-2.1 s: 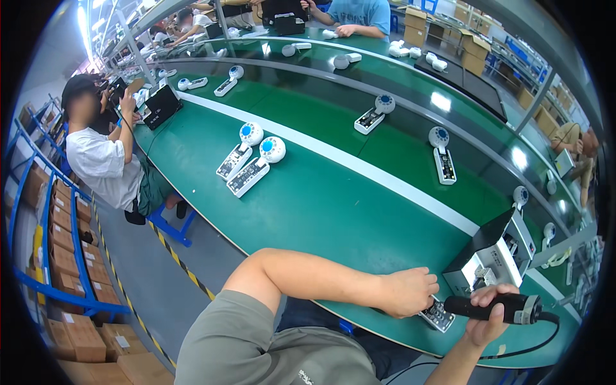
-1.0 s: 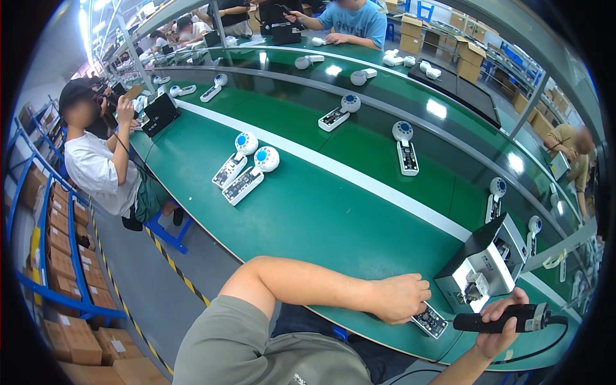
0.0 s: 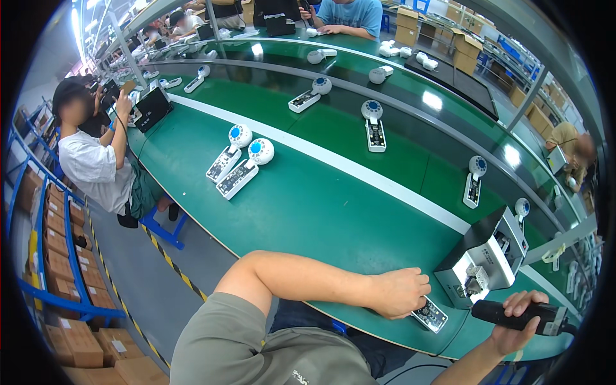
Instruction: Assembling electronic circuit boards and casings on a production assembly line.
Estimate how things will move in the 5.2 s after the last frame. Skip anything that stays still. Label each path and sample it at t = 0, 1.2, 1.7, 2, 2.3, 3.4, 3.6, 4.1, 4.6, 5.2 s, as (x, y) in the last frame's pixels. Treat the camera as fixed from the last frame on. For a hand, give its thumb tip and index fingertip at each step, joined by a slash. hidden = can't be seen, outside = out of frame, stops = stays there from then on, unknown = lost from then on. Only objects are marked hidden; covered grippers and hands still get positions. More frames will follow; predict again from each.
black electric screwdriver: (520, 316) (514, 320) (505, 332) (502, 330) (500, 331) (516, 291) (502, 299) (496, 299) (493, 304) (487, 306)
white handheld fan with exposed circuit board: (426, 313) (431, 305) (431, 308) (430, 308) (428, 308) (437, 301) (436, 300) (436, 300) (436, 300) (443, 293)
right hand: (536, 318)/(535, 292) (514, 324)/(521, 300) (504, 343)/(509, 317) (503, 340)/(509, 313) (494, 346)/(503, 320) (524, 298)/(524, 273) (508, 308)/(508, 282) (497, 307)/(495, 286) (480, 322)/(488, 298) (496, 310)/(495, 291)

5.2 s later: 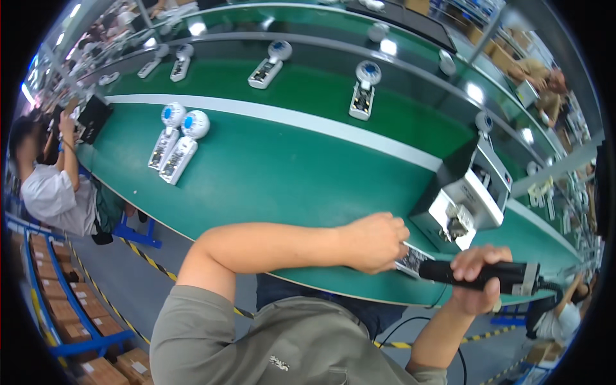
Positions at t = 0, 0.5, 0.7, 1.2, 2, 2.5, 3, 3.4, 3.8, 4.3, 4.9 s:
black electric screwdriver: (479, 275) (500, 264) (500, 262) (503, 255) (508, 258) (509, 267) (507, 263) (508, 266) (509, 263) (508, 262) (529, 281)
white handheld fan with exposed circuit board: (406, 258) (410, 217) (364, 135) (300, 67) (180, 66) stops
white handheld fan with exposed circuit board: (364, 91) (364, 91) (364, 91) (364, 91) (408, 220) (408, 236) (408, 236) (408, 236) (408, 236) (408, 236) (417, 247)
left hand: (391, 260)/(395, 247) (382, 206)/(389, 193) (338, 136)/(349, 115) (318, 72)/(327, 59) (415, 235)/(422, 227) (333, 322)/(342, 311) (269, 315)/(272, 317) (274, 321)/(280, 319) (274, 320)/(279, 320) (281, 307)/(275, 307) (402, 269)/(406, 252)
right hand: (494, 283)/(491, 251) (505, 260)/(508, 245) (502, 256)/(504, 241) (505, 249)/(507, 235) (511, 250)/(513, 233) (512, 258)/(514, 242) (507, 258)/(509, 237) (507, 262)/(510, 240) (510, 257)/(512, 235) (510, 256)/(512, 237) (540, 287)/(538, 253)

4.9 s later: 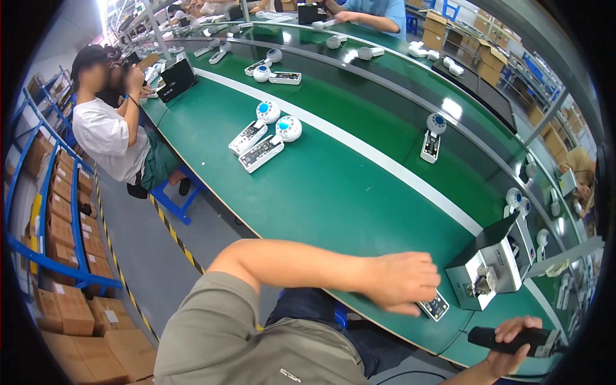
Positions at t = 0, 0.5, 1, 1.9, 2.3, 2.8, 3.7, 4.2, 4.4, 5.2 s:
black electric screwdriver: (515, 341) (521, 325) (536, 312) (532, 315) (531, 307) (520, 317) (512, 317) (511, 317) (511, 317) (520, 320)
left hand: (411, 313)/(420, 297) (406, 299)/(426, 283) (406, 291)/(426, 278) stops
right hand: (524, 346)/(527, 318) (542, 344)/(544, 310) (548, 326)/(553, 296) (541, 326)/(546, 302) (537, 317)/(541, 292) (526, 328)/(533, 298) (511, 329)/(519, 301) unknown

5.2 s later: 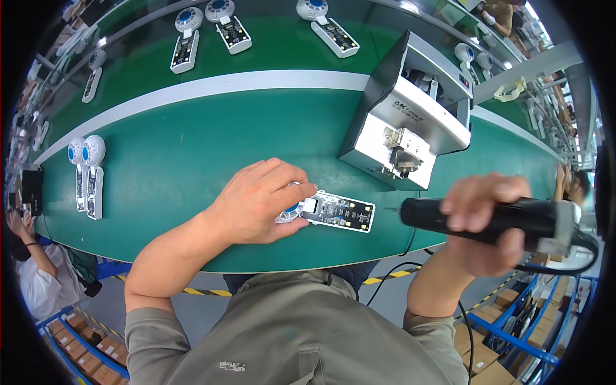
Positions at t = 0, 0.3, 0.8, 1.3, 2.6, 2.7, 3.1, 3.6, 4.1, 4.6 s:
black electric screwdriver: (487, 219) (507, 214) (461, 224) (418, 206) (502, 218) (500, 207) (417, 253) (392, 258) (514, 238) (497, 213)
white handheld fan with exposed circuit board: (326, 209) (325, 213) (318, 216) (312, 214) (315, 225) (314, 221) (304, 221) (303, 221) (309, 224) (316, 224)
right hand: (508, 246)/(504, 190) (529, 244)/(532, 184) (480, 249)/(467, 188) (419, 225)/(406, 167) (520, 228)/(515, 170) (521, 227)/(510, 170) (434, 279)/(419, 214) (366, 288)/(374, 232) (550, 266)/(556, 208) (518, 230)/(508, 170)

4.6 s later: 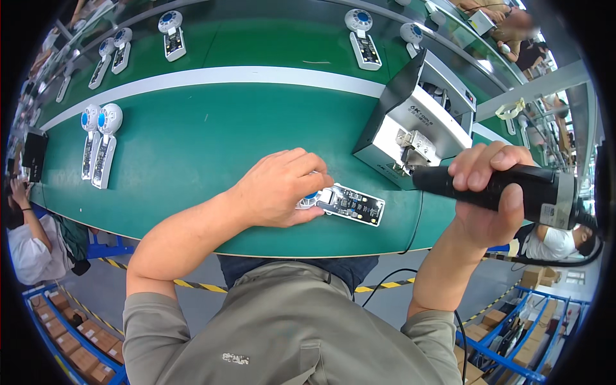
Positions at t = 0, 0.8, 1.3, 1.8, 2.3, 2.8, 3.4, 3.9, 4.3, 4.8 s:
black electric screwdriver: (495, 189) (465, 232) (454, 234) (462, 218) (456, 211) (459, 197) (504, 191) (478, 187) (466, 184) (468, 184)
white handheld fan with exposed circuit board: (340, 202) (342, 200) (332, 198) (203, 46) (185, 45) stops
white handheld fan with exposed circuit board: (172, 36) (172, 36) (172, 36) (172, 36) (120, 46) outside (385, 212) (383, 205) (387, 202) (390, 196)
left hand: (316, 205)/(325, 186) (315, 204)/(326, 185) (311, 204)/(320, 185) (209, 61)/(206, 45) (133, 58)/(128, 56) (142, 26)/(145, 20) (343, 220)/(358, 197) (351, 217)/(358, 188) (356, 215)/(361, 188) (373, 204)/(374, 191)
right hand: (512, 201)/(501, 156) (468, 250)/(467, 206) (458, 258)/(461, 219) (471, 220)/(466, 193) (461, 212)/(459, 188) (454, 195)/(454, 174) (508, 202)/(507, 169) (494, 198)/(483, 160) (474, 197)/(462, 162) (491, 212)/(481, 168)

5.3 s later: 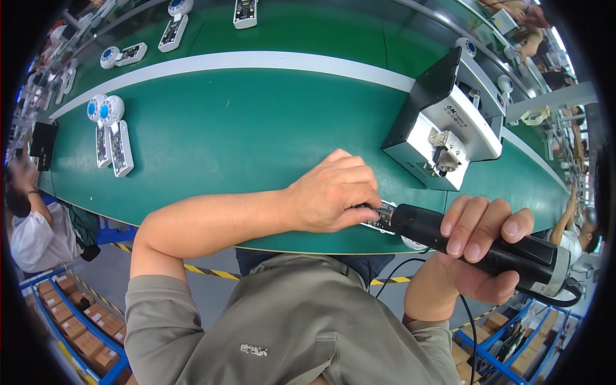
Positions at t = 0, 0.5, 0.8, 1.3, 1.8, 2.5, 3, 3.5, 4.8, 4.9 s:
black electric screwdriver: (480, 244) (484, 227) (481, 222) (474, 227) (472, 218) (509, 217) (512, 225) (461, 277) (461, 288) (463, 290)
white handheld fan with exposed circuit board: (385, 218) (388, 216) (387, 215) (384, 216) (383, 216) (397, 207) (369, 227) stops
left hand: (369, 220)/(375, 202) (358, 220)/(372, 191) (358, 220)/(370, 192) (355, 222)/(365, 194) (354, 223)/(364, 195) (365, 213)/(374, 187) (335, 231)/(343, 200) (336, 232)/(345, 202) stops
right hand: (506, 287)/(518, 224) (492, 251)/(497, 196) (490, 250)/(492, 194) (484, 259)/(492, 202) (479, 249)/(484, 201) (530, 231)/(530, 189) (536, 239)/(535, 188) (474, 312)/(484, 251) (473, 347)/(502, 281) (476, 348)/(505, 282)

